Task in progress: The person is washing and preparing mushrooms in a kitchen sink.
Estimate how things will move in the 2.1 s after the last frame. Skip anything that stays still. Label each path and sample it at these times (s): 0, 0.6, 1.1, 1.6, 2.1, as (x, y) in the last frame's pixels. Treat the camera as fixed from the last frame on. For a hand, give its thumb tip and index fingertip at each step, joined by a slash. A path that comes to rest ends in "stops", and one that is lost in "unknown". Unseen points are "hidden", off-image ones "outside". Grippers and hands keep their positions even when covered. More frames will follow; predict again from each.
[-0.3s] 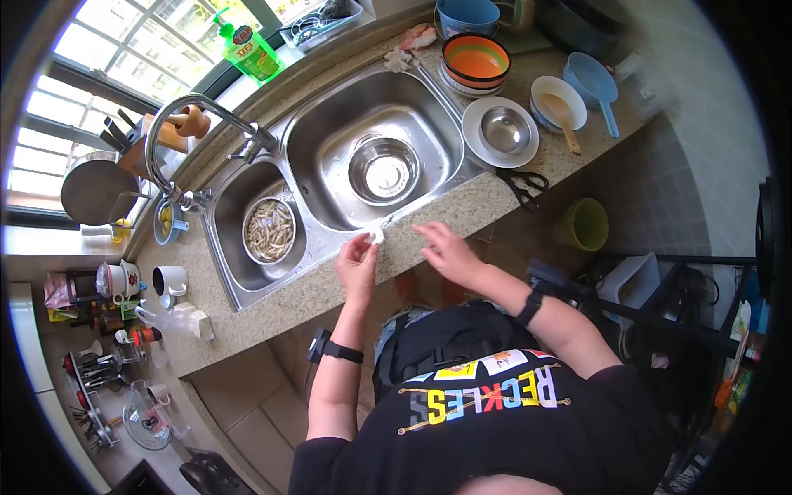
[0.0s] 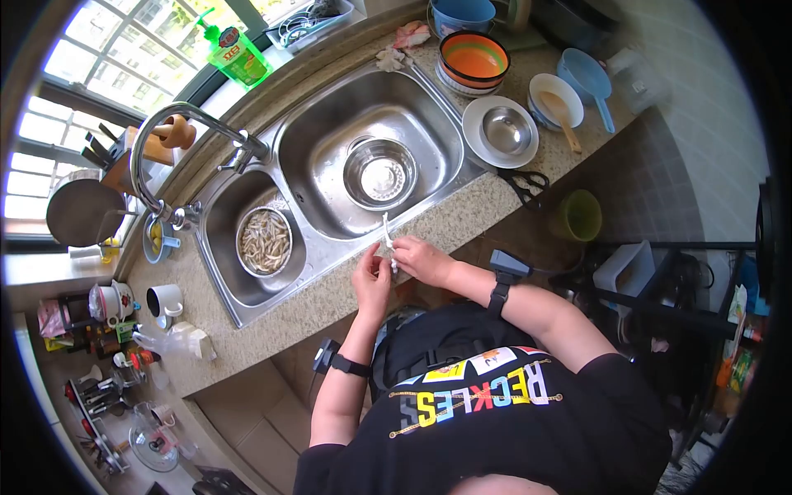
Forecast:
white paper scrap: (387, 245) (483, 203) (588, 224) (633, 183) (633, 183)
left hand: (387, 258)/(379, 240) (365, 215)/(369, 205) (405, 203)/(406, 196) (475, 140)/(465, 136) (482, 129)/(481, 133)
right hand: (400, 259)/(398, 254) (486, 220)/(488, 212) (579, 235)/(585, 232) (621, 213)/(620, 212) (574, 183)/(566, 180)

